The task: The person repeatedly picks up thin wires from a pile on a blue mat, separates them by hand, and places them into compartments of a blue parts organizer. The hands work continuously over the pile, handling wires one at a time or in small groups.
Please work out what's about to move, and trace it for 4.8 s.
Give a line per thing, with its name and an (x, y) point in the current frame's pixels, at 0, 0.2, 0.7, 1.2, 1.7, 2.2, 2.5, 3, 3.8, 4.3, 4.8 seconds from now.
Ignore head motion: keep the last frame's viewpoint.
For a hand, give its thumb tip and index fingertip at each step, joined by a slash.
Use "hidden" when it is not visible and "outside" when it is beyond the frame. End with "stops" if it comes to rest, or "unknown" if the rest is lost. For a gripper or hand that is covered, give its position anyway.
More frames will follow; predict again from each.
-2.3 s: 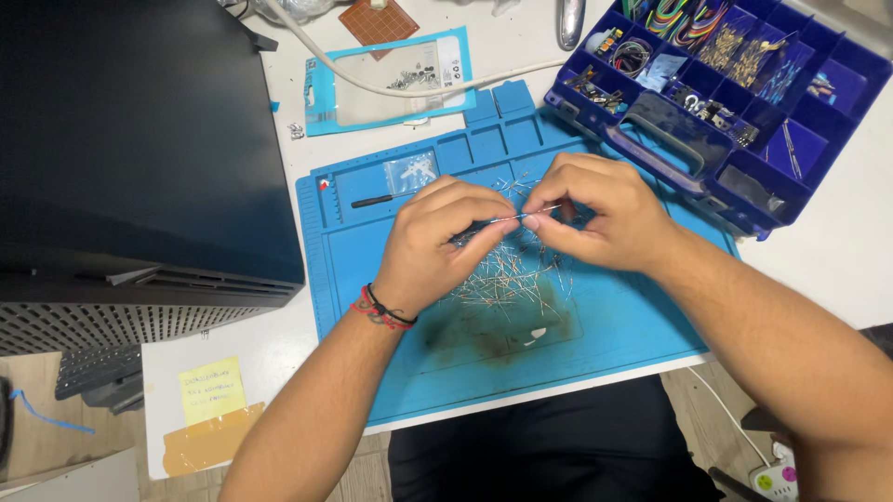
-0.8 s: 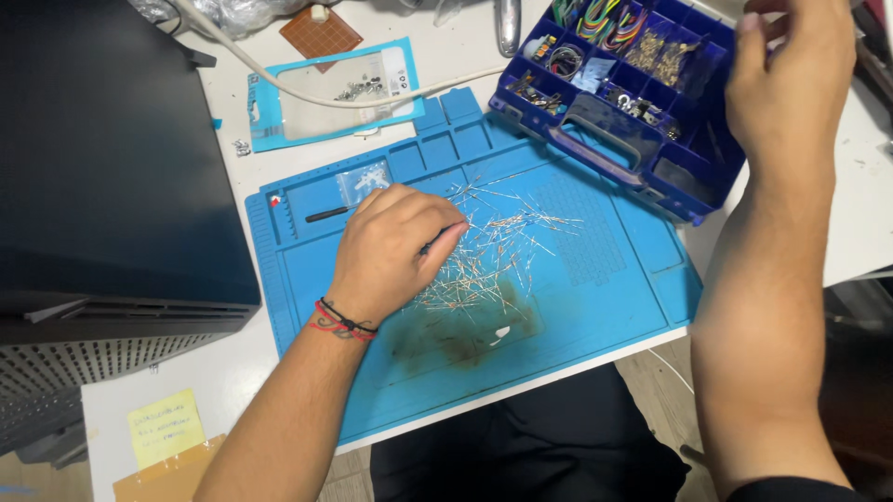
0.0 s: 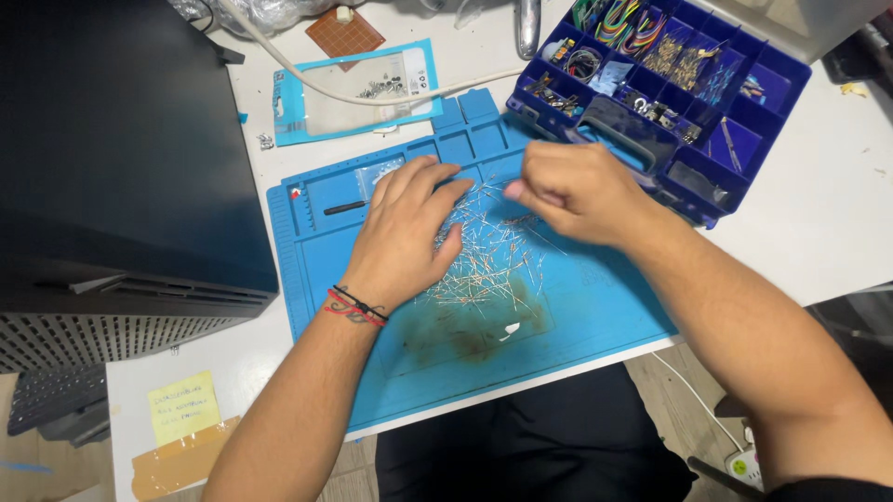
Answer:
thin wire-lead resistor: hidden hidden (472, 207) (484, 212) (486, 211) (483, 208) (487, 207) (484, 204) (489, 211) (494, 222) (490, 215)
left hand: (456, 226)/(465, 186) (464, 241)/(467, 216) (465, 208)/(470, 204) (473, 210)/(477, 199) (479, 218)/(483, 207) (472, 211)/(474, 210) (478, 216)/(480, 202) (468, 214)/(483, 206) (476, 221)/(489, 214) (482, 225)/(493, 222) (477, 220)/(490, 214)
right hand: (502, 182)/(561, 202) (503, 196)/(497, 170) (502, 198)/(496, 189) (491, 220)/(490, 210) (493, 206)/(495, 207) (494, 198)/(496, 201) (494, 200)/(497, 199) (493, 199)/(490, 197) (492, 200)/(492, 205) (495, 205)/(502, 210) (492, 210)/(491, 202)

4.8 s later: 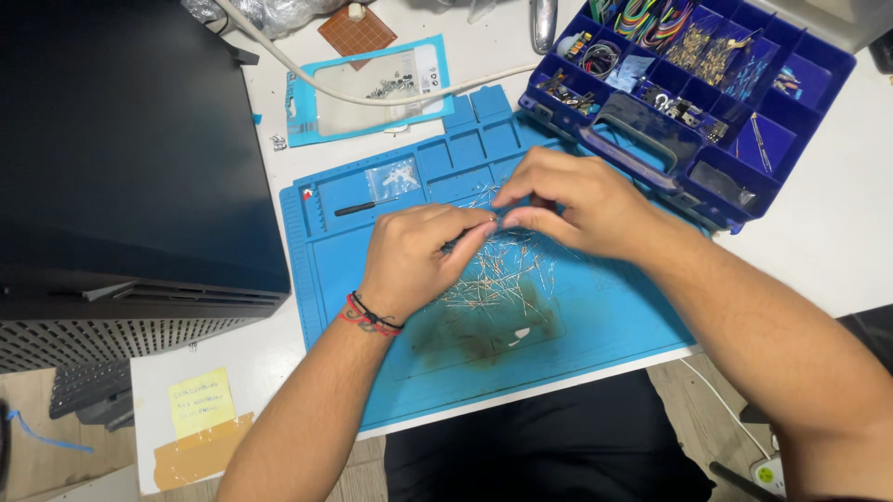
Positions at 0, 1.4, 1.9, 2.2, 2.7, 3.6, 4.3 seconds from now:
thin wire-lead resistor: (498, 219) (541, 162) (512, 198) (499, 224) (506, 237) (507, 241) (502, 229)
left hand: (484, 224)/(497, 218) (485, 224)/(491, 224) (493, 224)/(486, 200) (494, 229)/(501, 226) (507, 251)/(514, 251) (508, 254)/(515, 254) (503, 238)/(510, 235)
right hand: (500, 214)/(499, 205) (550, 154)/(545, 156) (516, 187)/(521, 195) (500, 213)/(500, 220) (506, 233)/(503, 230) (508, 236)/(506, 231) (503, 225)/(502, 221)

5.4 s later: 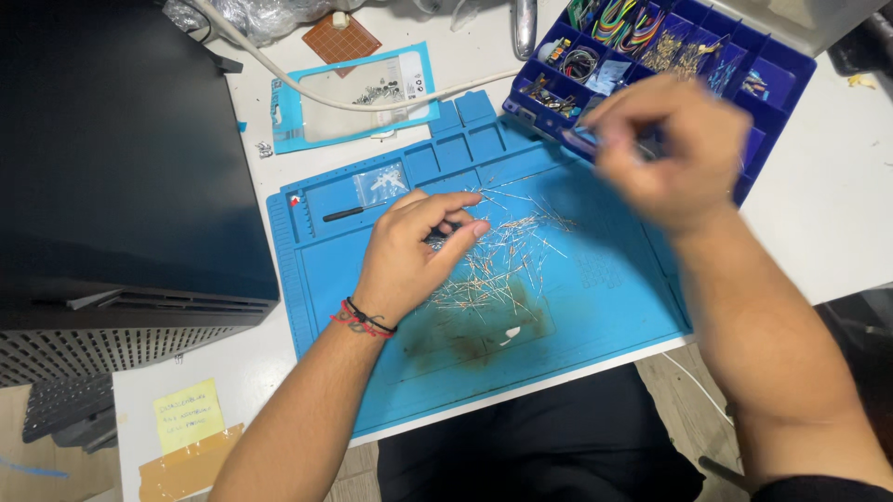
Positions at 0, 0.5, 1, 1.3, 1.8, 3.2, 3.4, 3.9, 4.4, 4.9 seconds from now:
left hand: (484, 230)/(481, 204) (479, 225)/(478, 204) (461, 219)/(458, 209) (460, 237)/(468, 226) (458, 228)/(450, 240) (454, 219)/(453, 211) (455, 222)/(452, 214) (466, 227)/(456, 225) (465, 227)/(457, 226) (461, 221)/(460, 209)
right hand: (603, 120)/(613, 128) (745, 20)/(744, 12) (735, 8)/(738, 31) (624, 77)/(615, 79) (487, 241)/(492, 216) (515, 177)/(522, 178) (518, 168)/(528, 168) (705, 25)/(729, 38) (700, 45)/(719, 23) (670, 45)/(700, 61)

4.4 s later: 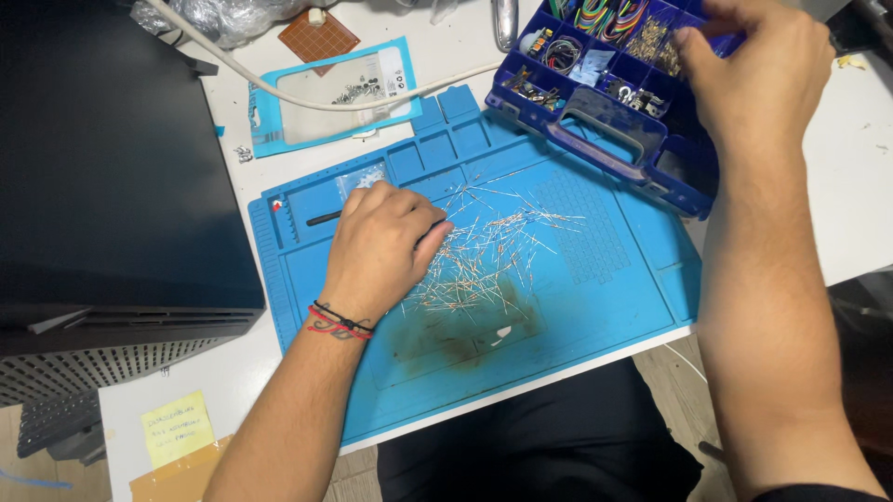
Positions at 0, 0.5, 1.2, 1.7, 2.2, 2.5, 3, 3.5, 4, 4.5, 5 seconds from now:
thin wire-lead resistor: hidden hidden hidden hidden (460, 220) (461, 214) (464, 212) (473, 208) (465, 215) (470, 186) hidden
left hand: (449, 226)/(441, 225) (445, 220)/(443, 207) (452, 228)/(448, 225) (452, 231)/(443, 233) (453, 224)/(447, 223) (453, 225)/(450, 219) (447, 221)/(449, 220) (441, 210)/(454, 205) (457, 222)/(457, 219) (456, 223)/(456, 214) (453, 223)/(456, 182)
right hand: (683, 30)/(701, 6) (649, 32)/(681, 47) (472, 205)/(471, 197) (471, 237)/(475, 225) (466, 222)/(477, 215) (468, 212)/(469, 211) (473, 209)/(475, 208) (480, 206)/(482, 207) (469, 208)/(469, 210) (484, 179)/(480, 177) (704, 9)/(726, 18)

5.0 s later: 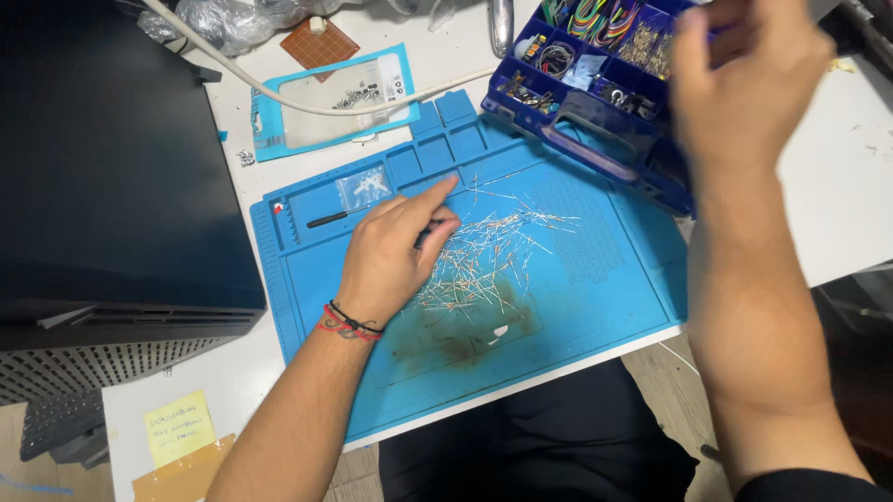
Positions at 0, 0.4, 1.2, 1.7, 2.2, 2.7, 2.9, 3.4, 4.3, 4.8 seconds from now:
left hand: (452, 223)/(455, 181) (461, 226)/(457, 203) (449, 214)/(433, 162) (439, 207)/(424, 153) (447, 215)/(442, 174) (447, 214)/(443, 179) (445, 212)/(442, 178) (440, 208)/(433, 168) (404, 228)/(404, 227) (415, 224)/(411, 226)
right hand: (695, 14)/(716, 22) (725, 40)/(723, 20) (485, 206)/(471, 167) (456, 242)/(440, 178) (655, 41)/outside (660, 60)/outside (667, 57)/outside outside/(765, 1) (518, 228)/(560, 203) (495, 214)/(538, 210)

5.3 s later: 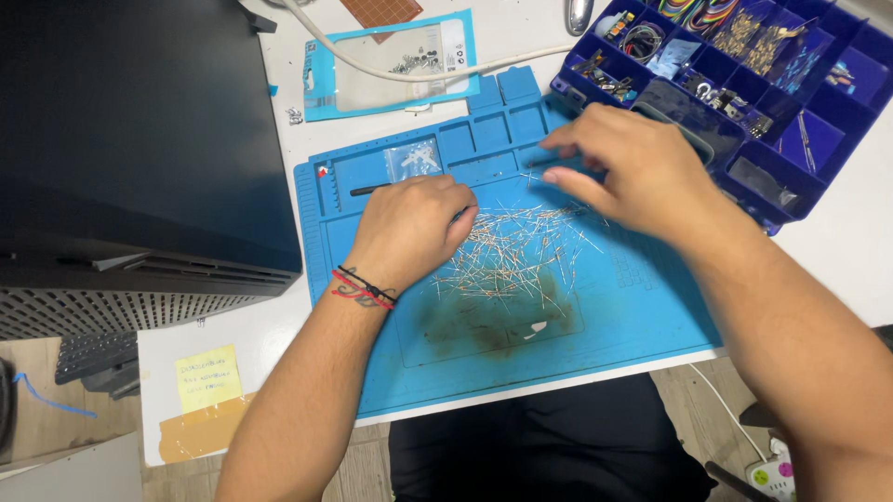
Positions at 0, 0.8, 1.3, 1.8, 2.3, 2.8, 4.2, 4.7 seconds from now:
thin wire-lead resistor: (529, 180) (527, 175) (505, 195) (511, 205) (528, 214) (530, 210) (696, 33) hidden
left hand: (472, 208)/(465, 211) (479, 207)/(473, 208) (491, 211)/(493, 187) (502, 206)/(505, 204) (519, 216)/(533, 216) (518, 216)/(525, 209) (500, 206)/(497, 204) (508, 217)/(494, 225)
right hand: (544, 171)/(552, 156) (527, 169)/(543, 166) (513, 195)/(530, 195) (516, 202)/(520, 199) (523, 214)/(526, 212) (527, 204)/(535, 204) (730, 28)/(712, 28) (778, 11)/(761, 6)

